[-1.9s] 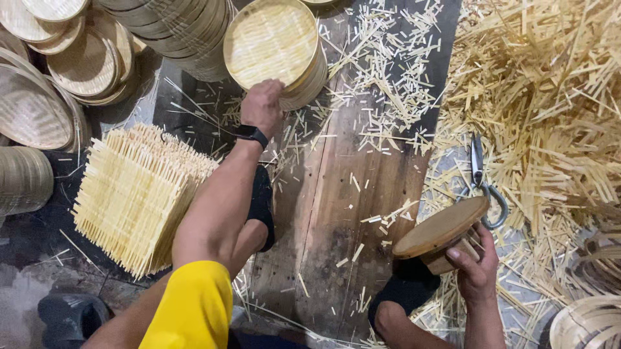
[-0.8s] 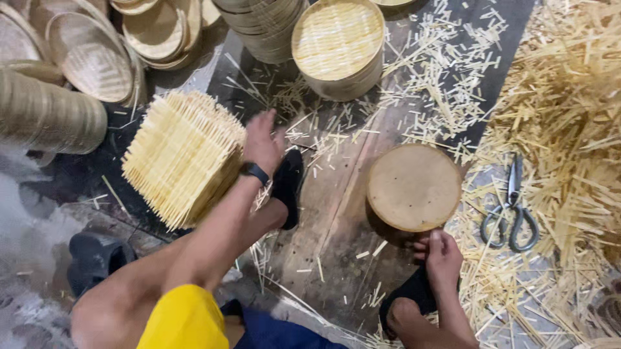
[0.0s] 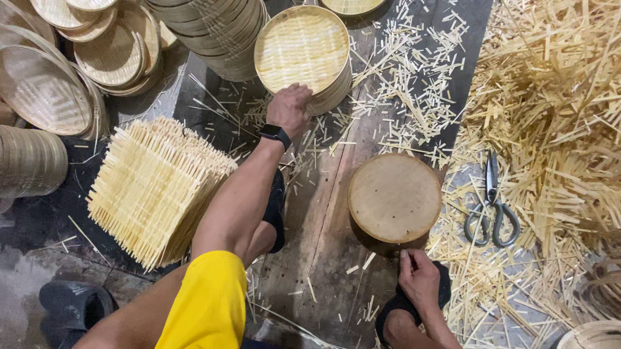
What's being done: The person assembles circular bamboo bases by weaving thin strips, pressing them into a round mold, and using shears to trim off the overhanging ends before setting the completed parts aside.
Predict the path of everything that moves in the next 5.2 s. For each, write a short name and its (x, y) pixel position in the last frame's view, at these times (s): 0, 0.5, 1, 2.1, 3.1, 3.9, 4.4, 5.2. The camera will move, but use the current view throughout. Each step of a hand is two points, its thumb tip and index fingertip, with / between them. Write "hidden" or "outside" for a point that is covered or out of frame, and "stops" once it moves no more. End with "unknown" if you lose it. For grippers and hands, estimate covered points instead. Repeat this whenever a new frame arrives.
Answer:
round woven bamboo tray: (302, 50) (300, 50) (305, 64) stops
woven bamboo mat: (150, 197) (150, 197) (143, 197) (54, 114) (397, 200) stops
left hand: (298, 106)/(310, 91) (302, 102)/(307, 87) (201, 209)/(159, 176) (87, 173)/(75, 153) (351, 197)/(346, 189) (318, 182)/(309, 173) (311, 180)/(308, 174) (307, 180)/(304, 174)
right hand: (403, 252)/(406, 253) (405, 252)/(408, 253) (405, 252)/(408, 253) (409, 247)/(410, 248) (439, 227)/(442, 223) outside outside outside

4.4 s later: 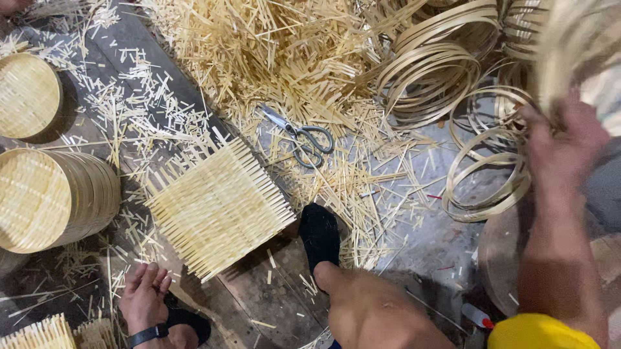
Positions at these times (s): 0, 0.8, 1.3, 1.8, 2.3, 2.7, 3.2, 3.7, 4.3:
thin bamboo hoop: hidden hidden (571, 71) (282, 294) (242, 296) (165, 250) (194, 264) (215, 219) (226, 214)
bunch of bamboo hoops: (572, 48) (455, 151) (449, 167) stops
left hand: (150, 270)/(146, 267) (145, 275)/(141, 271) (127, 269)/(118, 267) (209, 248)/(204, 238) (101, 249)/(154, 281) (72, 273)/(100, 263) (113, 253)/(120, 274) (174, 240)/(168, 234) (193, 243)/(185, 240)
right hand: (525, 122)/(541, 107) (503, 138)/(519, 132) (531, 109)/(525, 101) (229, 237)/(226, 229) (163, 289)/(152, 288) (186, 183)/(196, 198) (192, 203)/(219, 215) (246, 195)/(249, 188) (258, 191)/(261, 183)

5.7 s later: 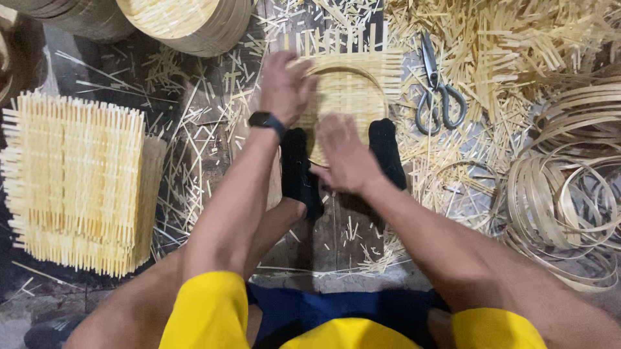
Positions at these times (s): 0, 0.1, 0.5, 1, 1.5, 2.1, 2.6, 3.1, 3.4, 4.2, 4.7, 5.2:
round wooden mold with handle: hidden hidden hidden hidden (366, 94) (342, 115) (347, 116) (346, 122) (351, 123) (352, 126) stops
woven bamboo mat: (340, 107) (344, 107) (347, 107) (346, 118) (373, 89) (340, 118) (345, 118) (344, 122) (349, 124) (349, 126) (351, 128) (354, 128)
thin bamboo hoop: (340, 114) (343, 116) (346, 113) (347, 116) (374, 92) (341, 118) (346, 117) (345, 122) (350, 123) (351, 125) (352, 127) (356, 128)
metal shears: (436, 87) (436, 87) (436, 87) (436, 87) (436, 87) (435, 105) (426, 117) (408, 112) (412, 108) (409, 114) (409, 110) (415, 106)
left hand: (315, 80)/(310, 66) (339, 72)/(340, 60) (341, 62)/(341, 61) (345, 57)/(340, 64) (360, 108)/(358, 96) (369, 115)/(326, 89) (363, 141)/(359, 111) (364, 138)/(339, 88) (361, 149)/(353, 90) (373, 126)/(329, 96) (375, 130)/(353, 102) (374, 144)/(366, 111)
right hand: (312, 162)/(320, 123) (315, 165)/(313, 132) (331, 153)/(334, 127) (366, 53)/(368, 81) (526, 109)/(536, 113) (426, 131)/(437, 122) (417, 138)/(438, 122) (405, 123)/(426, 114) (411, 125)/(434, 119) (413, 126)/(429, 118) (406, 124)/(427, 112) (414, 125)/(439, 109)

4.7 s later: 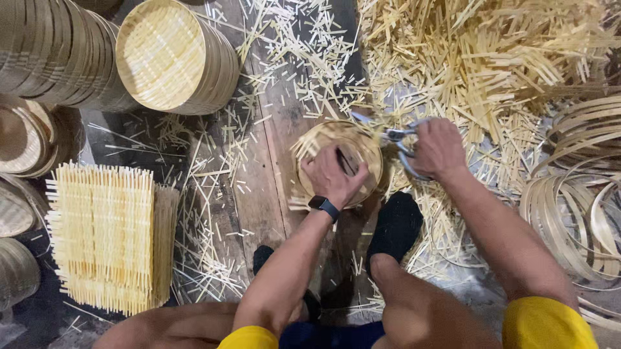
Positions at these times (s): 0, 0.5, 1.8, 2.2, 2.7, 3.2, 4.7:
metal shears: (400, 137) (403, 133) (397, 135) (398, 135) (417, 116) (440, 116) (440, 116)
left hand: (363, 163)/(337, 140) (362, 178)/(349, 148) (356, 179)/(331, 134) (329, 180)/(348, 140) (324, 187)/(348, 156) (343, 132)/(339, 130) (327, 191)/(333, 186)
right hand: (402, 148)/(424, 133) (409, 149)/(436, 128) (411, 144)/(425, 133) (413, 141)/(427, 132) (423, 138)/(437, 135) (376, 162)/(381, 160) (378, 182)/(380, 187)

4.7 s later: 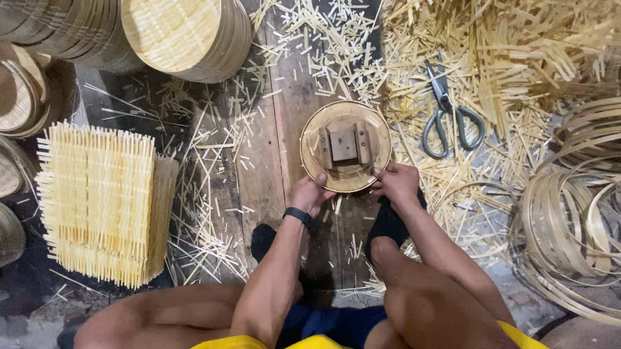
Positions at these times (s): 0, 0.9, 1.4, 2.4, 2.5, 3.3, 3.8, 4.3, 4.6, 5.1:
round wooden mold with handle: (344, 146) (381, 144) (421, 166) (383, 173) (381, 171) (346, 145) (324, 139) (326, 134) (326, 134) hidden
woven bamboo mat: (344, 146) (354, 125) (310, 131) (213, 5) outside (162, 1) stops
thin bamboo hoop: (344, 146) (354, 125) (310, 131) (213, 5) outside (162, 1) stops
woven bamboo mat: (97, 197) (97, 197) (97, 197) (97, 197) (97, 197) (97, 197) (97, 197) (46, 163) (166, 86) (338, 133)
left hand: (322, 175)/(328, 171) (327, 129)/(335, 121) (322, 127)/(309, 111) (226, 74)/(237, 62) (191, 60)/(199, 42) (263, 100)/(251, 87) (218, 137)/(199, 122) (62, 175)/(59, 165) (243, 175)/(241, 157) (294, 136)/(276, 126)
right hand: (374, 170)/(376, 175) (416, 141)/(385, 132) (459, 174)/(430, 155) (423, 178)/(399, 162) (421, 177)/(398, 160) (390, 143)/(367, 135) (381, 144)/(366, 146) (383, 146)/(383, 145) (402, 138)/(383, 137) (383, 136)/(387, 129)

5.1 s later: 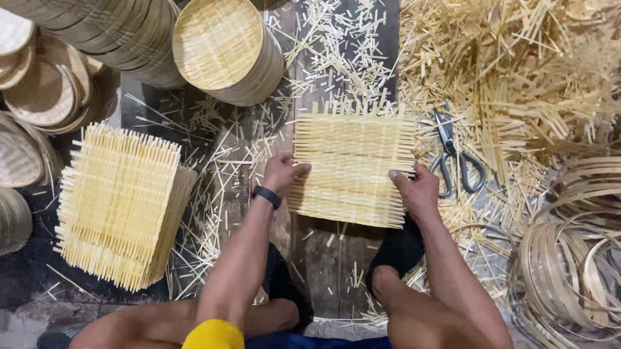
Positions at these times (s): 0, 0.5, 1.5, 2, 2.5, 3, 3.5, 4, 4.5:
thin bamboo hoop: hidden hidden hidden hidden hidden (362, 305) (340, 179) (339, 220) (345, 168)
left hand: (308, 165)/(292, 154) (306, 164)/(301, 161) (266, 155)/(259, 148) (297, 156)/(293, 144) (367, 214)/(366, 188) (297, 169)/(308, 227) (271, 142)/(293, 149) (306, 158)/(298, 177) (297, 150)/(296, 145)
right hand: (392, 174)/(395, 169) (394, 167)/(408, 158) (609, 199)/outside unknown

